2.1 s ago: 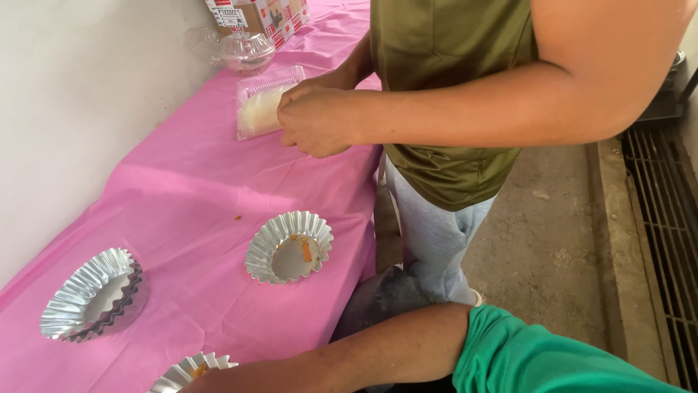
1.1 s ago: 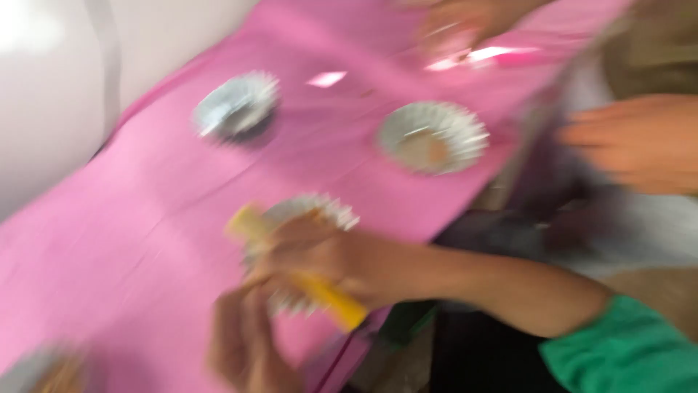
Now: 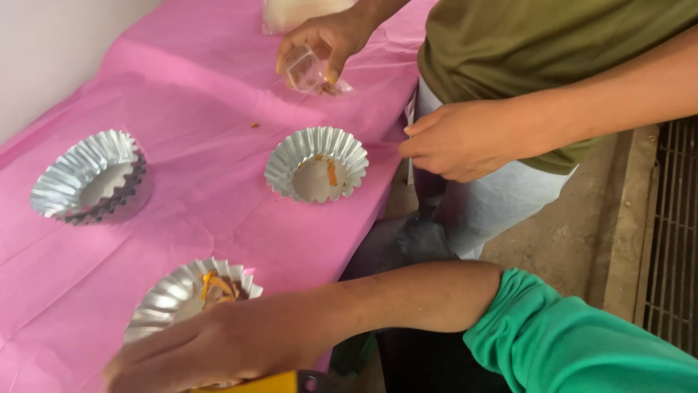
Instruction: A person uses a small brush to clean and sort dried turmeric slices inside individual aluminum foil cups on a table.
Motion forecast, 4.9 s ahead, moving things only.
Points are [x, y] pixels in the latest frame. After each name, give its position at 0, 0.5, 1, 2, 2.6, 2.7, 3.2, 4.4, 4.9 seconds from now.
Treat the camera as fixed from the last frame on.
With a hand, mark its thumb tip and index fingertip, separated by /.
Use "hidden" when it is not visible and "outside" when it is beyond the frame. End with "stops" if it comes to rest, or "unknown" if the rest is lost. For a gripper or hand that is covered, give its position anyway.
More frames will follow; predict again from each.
small yellow-handled brush: [234, 386] [250, 347] [218, 368] [285, 247] [238, 337] [213, 362] [209, 386] outside [248, 353]
round orange turmeric slice: hidden hidden hidden hidden hidden [142, 391] outside outside outside
right hand: outside [181, 374]/[124, 340] outside [228, 245]/[225, 235] [208, 357]/[205, 357] [188, 375]/[175, 379] outside outside [209, 375]/[176, 330]

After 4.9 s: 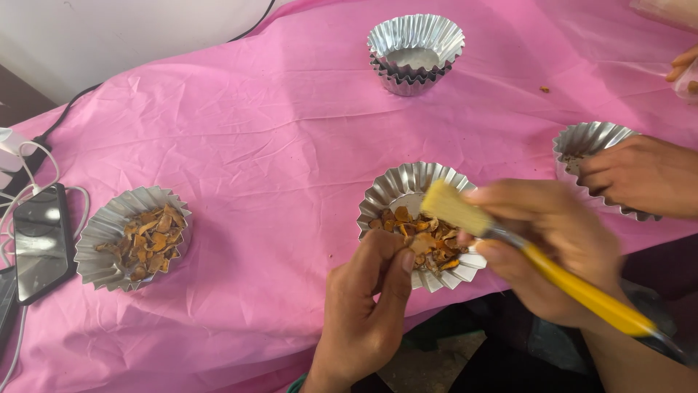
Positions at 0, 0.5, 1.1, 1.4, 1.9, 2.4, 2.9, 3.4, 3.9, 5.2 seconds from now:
small yellow-handled brush: [540, 262] [524, 288] [663, 173] [620, 173] [482, 204] [495, 239] [483, 253] [542, 282] [548, 222] [564, 251]
round orange turmeric slice: [420, 247] [410, 243] [589, 143] [580, 163] [580, 163] hidden hidden hidden hidden hidden
thin yellow-orange turmeric sliver: hidden hidden hidden hidden hidden hidden [420, 254] [403, 233] [408, 233] [413, 237]
left hand: [408, 258]/[404, 274] [405, 251]/[407, 270] [382, 234]/[383, 229] [380, 228]/[367, 213] [376, 238]/[371, 213] [405, 242]/[409, 228] [408, 268]/[395, 280] [397, 249]/[397, 269] [397, 251]/[391, 270] [408, 249]/[399, 266]
right hand: [483, 248]/[485, 195] [476, 296]/[444, 258] [604, 140]/[601, 140] [586, 155]/[576, 137] [486, 207]/[445, 180] [444, 233]/[444, 225] [433, 250]/[433, 250] [498, 268]/[475, 248] [488, 185]/[480, 186] [517, 209]/[486, 210]

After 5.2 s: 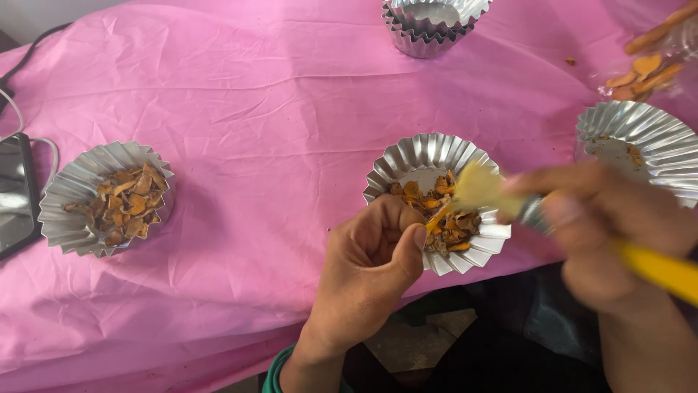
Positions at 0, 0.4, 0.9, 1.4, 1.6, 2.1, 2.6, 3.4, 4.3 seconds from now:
small yellow-handled brush: [605, 242] [538, 247] [673, 162] [511, 198] [502, 197] [516, 251] [579, 253] [569, 256] [561, 247]
thin yellow-orange turmeric sliver: [436, 218] [452, 229] [623, 141] [613, 165] stops
broad brown turmeric slice: hidden hidden hidden hidden hidden [431, 211] [421, 197] [421, 201] [444, 229]
left hand: [425, 230]/[413, 249] [435, 236]/[425, 256] [382, 207]/[371, 188] [390, 212]/[391, 204] [401, 213]/[402, 204] [414, 216]/[415, 243] [407, 215]/[401, 236] [408, 219]/[402, 228] [428, 239]/[428, 239]
right hand: [554, 192]/[515, 191] [474, 236]/[450, 216] [631, 138]/[623, 130] [508, 214]/[464, 165] [472, 213]/[459, 178] [489, 190]/[452, 200] [527, 228]/[523, 178] [514, 213]/[502, 197] [495, 227]/[539, 180]

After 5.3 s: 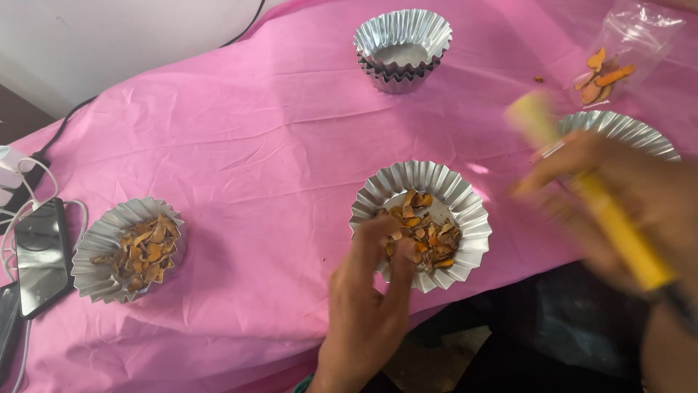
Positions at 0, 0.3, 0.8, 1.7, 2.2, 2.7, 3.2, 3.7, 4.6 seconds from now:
small yellow-handled brush: [594, 196] [676, 149] [456, 245] [558, 227] [533, 241] [486, 265] [509, 270] [513, 293] [663, 164]
broad brown turmeric slice: [526, 193] [545, 184] [579, 166] [579, 166] [579, 166] [579, 166] [579, 166] [579, 166] hidden
elongated brown turmeric slice: hidden hidden hidden [405, 224] [397, 233] [424, 252] [431, 264] [402, 261] [575, 150]
left hand: [407, 248]/[402, 235] [382, 234]/[371, 218] [382, 232]/[371, 212] [393, 240]/[398, 247] [383, 237]/[384, 256] [398, 258]/[407, 259] [409, 268]/[423, 257] [396, 266]/[404, 274] [364, 240]/[359, 222]
right hand: [534, 190]/[527, 187] [620, 135]/[628, 139] [431, 257]/[418, 263] [513, 211]/[492, 201] [519, 205]/[478, 210] [425, 271]/[426, 241] [450, 264]/[444, 253] [466, 280]/[454, 257] [589, 145]/[596, 151]

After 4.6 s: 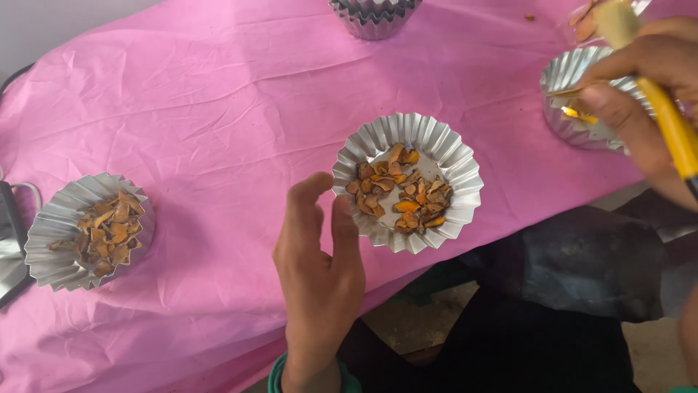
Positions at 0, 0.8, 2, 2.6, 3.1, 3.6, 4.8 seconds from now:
small yellow-handled brush: [658, 100] [444, 193] [484, 191] [597, 192] [566, 232] [553, 172] [516, 212]
long orange turmeric slice: hidden hidden [407, 189] [392, 192] [408, 212] [413, 212] [384, 212]
left hand: [340, 203]/[334, 184] [356, 203]/[359, 193] [404, 220]/[405, 221] [392, 221]/[379, 243] [406, 232]/[392, 253] [403, 240]/[390, 257] [381, 230]/[388, 245]
right hand: [580, 84]/[587, 91] [442, 211]/[409, 206] [416, 177]/[418, 171] [576, 162]/[571, 130] [550, 206]/[530, 198] [491, 134]/[493, 154] [459, 190]/[432, 190]

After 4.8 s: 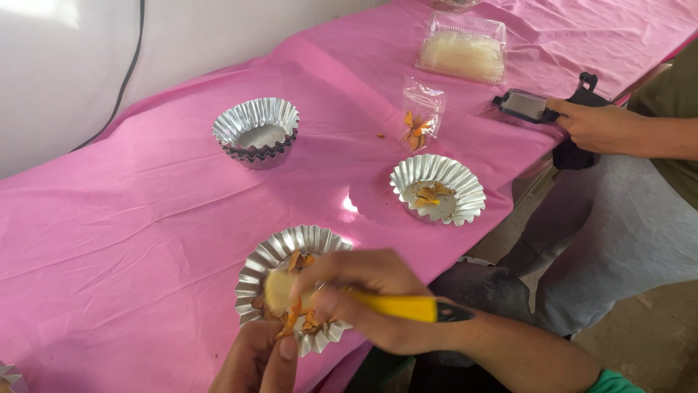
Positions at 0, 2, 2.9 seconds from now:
small yellow-handled brush: [365, 302] [367, 215] [341, 234]
left hand: [290, 337]/[302, 349] [268, 304]/[256, 283] [272, 310]/[272, 292]
right hand: [320, 297]/[305, 300] [368, 234]/[332, 234] [325, 255]/[310, 237]

